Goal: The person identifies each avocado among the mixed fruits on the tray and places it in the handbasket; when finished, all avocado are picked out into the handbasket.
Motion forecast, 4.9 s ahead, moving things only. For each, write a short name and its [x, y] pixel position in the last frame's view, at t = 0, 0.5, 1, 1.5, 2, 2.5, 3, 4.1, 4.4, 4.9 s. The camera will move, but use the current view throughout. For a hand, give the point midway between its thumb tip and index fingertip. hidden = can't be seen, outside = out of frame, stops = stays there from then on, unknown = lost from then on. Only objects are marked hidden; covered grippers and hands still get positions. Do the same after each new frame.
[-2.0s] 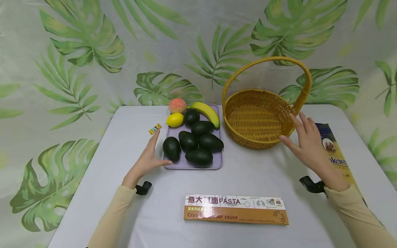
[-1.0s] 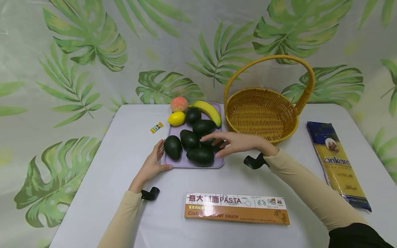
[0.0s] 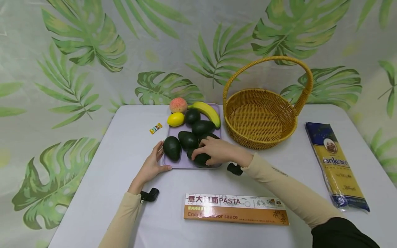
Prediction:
dark green avocado: [200, 157] [207, 153] [222, 140] [255, 117] [254, 103] [248, 106] [241, 108] stops
right hand: [202, 162] [209, 155] [229, 140] [261, 115] [259, 99] [251, 101] [248, 105] [185, 139] [177, 140] [172, 144]

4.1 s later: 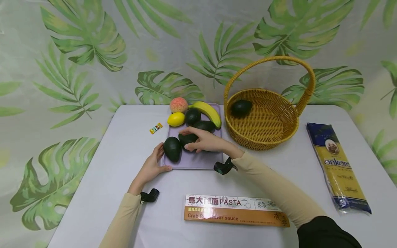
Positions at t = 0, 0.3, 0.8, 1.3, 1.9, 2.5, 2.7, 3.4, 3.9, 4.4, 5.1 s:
dark green avocado: [172, 149] [172, 149] [172, 150] [173, 153] [173, 154] [190, 143] [205, 138] [270, 114] [273, 108] [268, 107] [262, 109]
right hand: [186, 139] [178, 141] [172, 144] [174, 147] [173, 148] [191, 137] [208, 132] [277, 108] [278, 101] [271, 99] [267, 103]

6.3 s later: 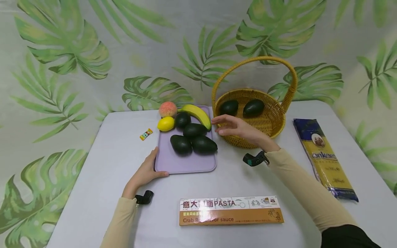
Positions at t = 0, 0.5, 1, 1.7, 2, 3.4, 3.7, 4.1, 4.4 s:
dark green avocado: [204, 145] [204, 145] [204, 146] [227, 126] [254, 114] [263, 123] stops
right hand: [219, 127] [207, 139] [202, 149] [230, 121] [255, 110] [258, 112] [242, 119] [218, 131] [200, 135]

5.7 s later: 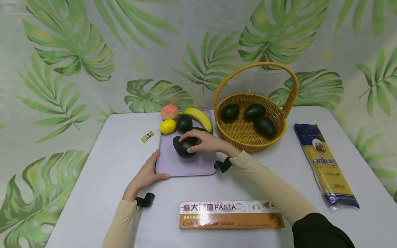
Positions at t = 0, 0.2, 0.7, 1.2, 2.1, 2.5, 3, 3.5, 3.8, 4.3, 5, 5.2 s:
dark green avocado: [185, 147] [196, 139] [240, 122] [237, 123] [228, 126] stops
dark green avocado: [197, 132] [197, 132] [197, 132] [197, 132] [197, 132] [197, 132] [196, 135] [195, 136] [197, 136] [230, 123] [247, 116] [246, 122]
right hand: [186, 145] [200, 136] [241, 119] [237, 119] [233, 116] [205, 132] [194, 135] [193, 137] [195, 136] [228, 120] [245, 115] [245, 117]

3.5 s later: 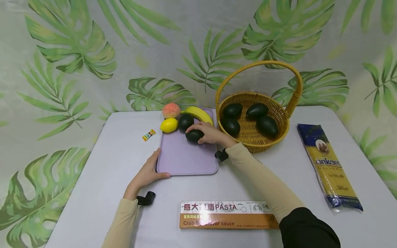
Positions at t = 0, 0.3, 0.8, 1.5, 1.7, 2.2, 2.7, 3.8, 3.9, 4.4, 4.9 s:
dark green avocado: [197, 135] [198, 135] [232, 122] [250, 115] [248, 121] [247, 123] [247, 123] [247, 123] [247, 123] [247, 123] hidden
dark green avocado: [186, 123] [186, 123] [186, 123] [186, 123] [186, 123] [186, 123] [186, 123] [185, 123] [185, 124] [191, 120] [228, 123]
right hand: [195, 137] [196, 135] [230, 120] [247, 114] [248, 117] [244, 115] [212, 124] [184, 119] [183, 120] [188, 118] [231, 123]

